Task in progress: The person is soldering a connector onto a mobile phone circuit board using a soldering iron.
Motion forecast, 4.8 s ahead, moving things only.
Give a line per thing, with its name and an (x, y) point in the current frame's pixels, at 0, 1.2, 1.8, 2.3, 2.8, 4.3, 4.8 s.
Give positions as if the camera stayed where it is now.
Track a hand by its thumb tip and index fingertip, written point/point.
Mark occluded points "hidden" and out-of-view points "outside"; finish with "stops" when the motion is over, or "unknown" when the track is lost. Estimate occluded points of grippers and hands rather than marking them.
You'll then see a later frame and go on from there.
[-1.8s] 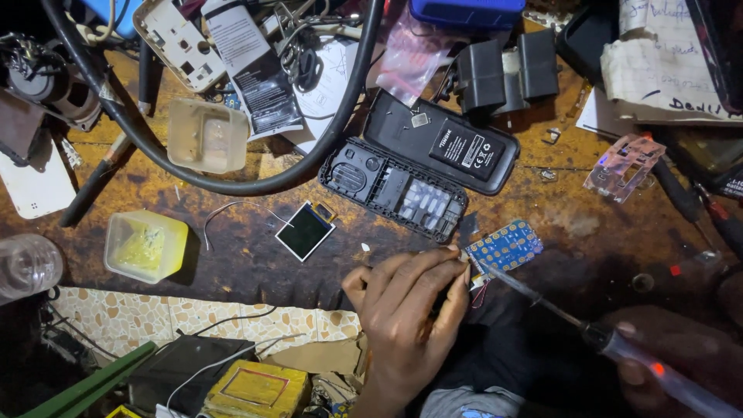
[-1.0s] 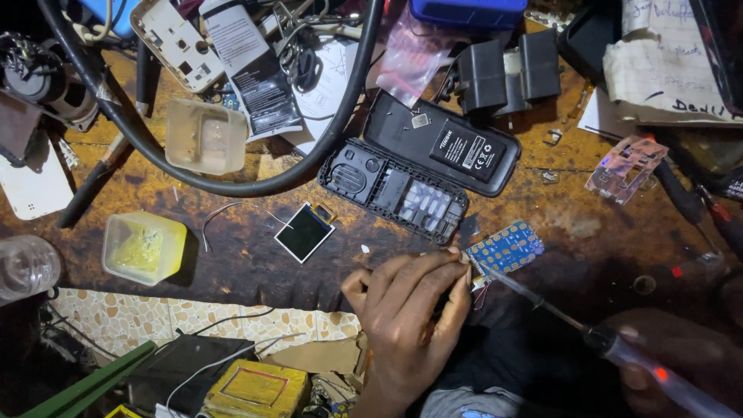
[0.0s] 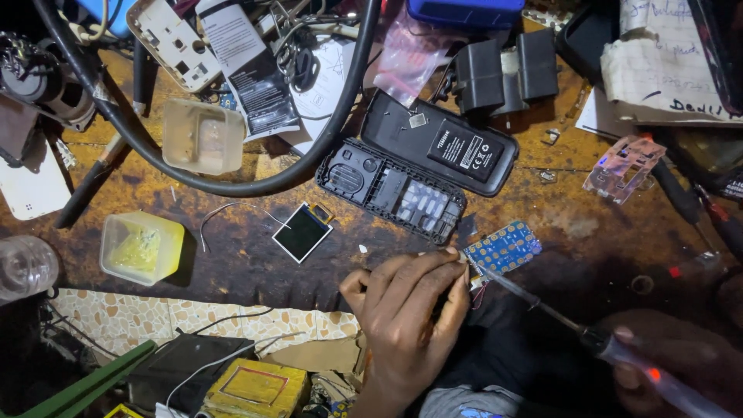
soldering iron with translucent handle: (600, 341) (596, 345) (592, 345) (592, 344) (635, 377) outside outside
blue phone circuit board with screen: (491, 253) (491, 254) (491, 254) (489, 255) (504, 286) (505, 348) (505, 348)
small coil of solder wire: (642, 284) (642, 284) (642, 284) (642, 284) (642, 284) (648, 301) (651, 327)
left hand: (466, 272)/(461, 268) (465, 272)/(459, 269) (464, 270)/(458, 269) (465, 274)/(457, 271) (466, 306)/(465, 306) outside outside
right hand: (617, 333)/(634, 374) (618, 336)/(626, 379) (610, 341)/(620, 376) (618, 349)/(621, 381) (634, 407)/(656, 396) (672, 346)/(683, 326) (682, 373)/(682, 358)

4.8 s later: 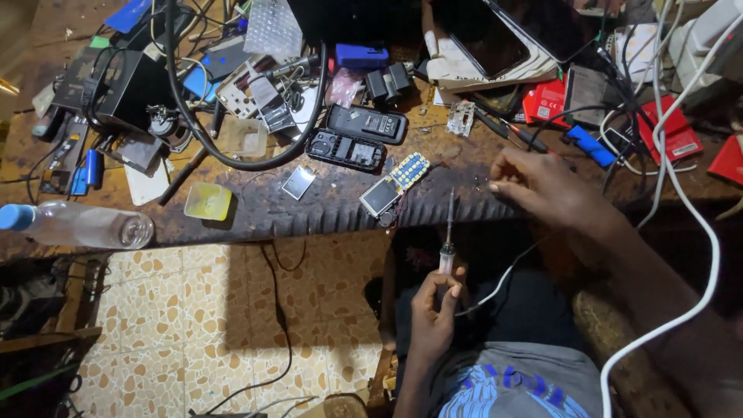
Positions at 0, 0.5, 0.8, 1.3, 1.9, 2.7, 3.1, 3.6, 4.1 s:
small coil of solder wire: (492, 185) (458, 183) (456, 188) (470, 171) (460, 182) (458, 194) (454, 195) (460, 173) (471, 165)
left hand: (456, 284)/(458, 290) (453, 283)/(455, 288) (452, 283)/(455, 288) (452, 285)/(453, 290) (448, 284)/(448, 288) (444, 311)/(448, 279) (446, 306)/(447, 281) (446, 304)/(446, 279) (446, 293)/(451, 290)
right hand: (495, 186)/(494, 180) (457, 182)/(453, 175) (458, 182)/(453, 179) (465, 175)/(462, 176) (458, 176)/(459, 176) (461, 180)/(458, 181) (457, 179)/(454, 180) (458, 180)/(454, 182) (473, 163)/(471, 161)

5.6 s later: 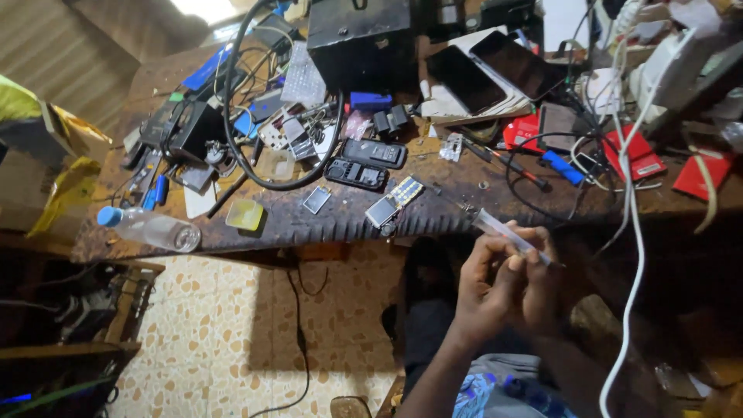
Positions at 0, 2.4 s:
blue phone circuit board with screen: (396, 201) (398, 183)
left hand: (513, 259)/(512, 259) (379, 185)/(381, 182)

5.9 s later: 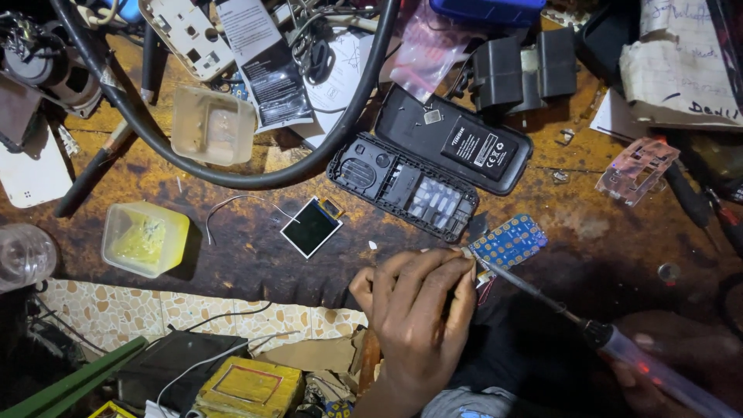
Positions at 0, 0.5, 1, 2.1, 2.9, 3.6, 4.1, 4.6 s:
soldering iron with translucent handle: hidden hidden (606, 340) (611, 348) (626, 350) (618, 344) stops

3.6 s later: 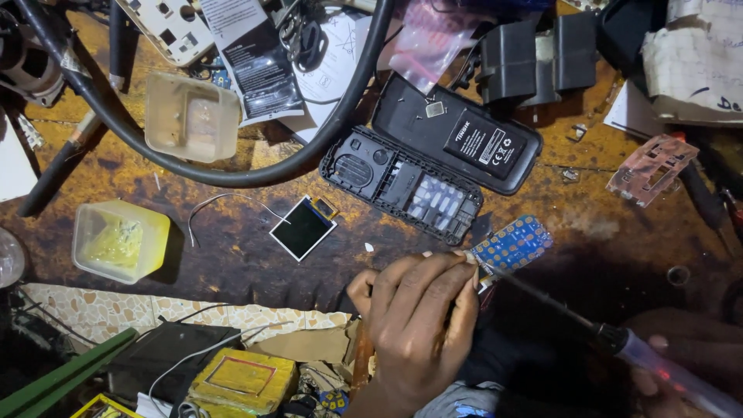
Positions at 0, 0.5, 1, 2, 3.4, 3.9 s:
right hand: (641, 347)/(648, 353) (654, 343)/(639, 365) (647, 342)/(648, 388) (642, 373)/(648, 403) (646, 395)/(634, 338) (650, 385)/(643, 353)

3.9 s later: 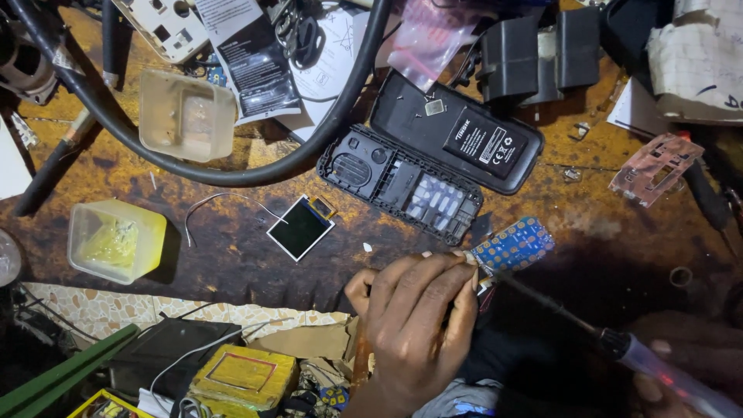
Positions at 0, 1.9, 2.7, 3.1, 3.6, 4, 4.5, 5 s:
right hand: (650, 383)/(644, 351) (662, 391)/(637, 386) (659, 386)/(637, 372) (654, 370)/(636, 369) (654, 350)/(649, 385) (649, 392)/(657, 404) (661, 355)/(646, 391) (659, 367)/(658, 394)

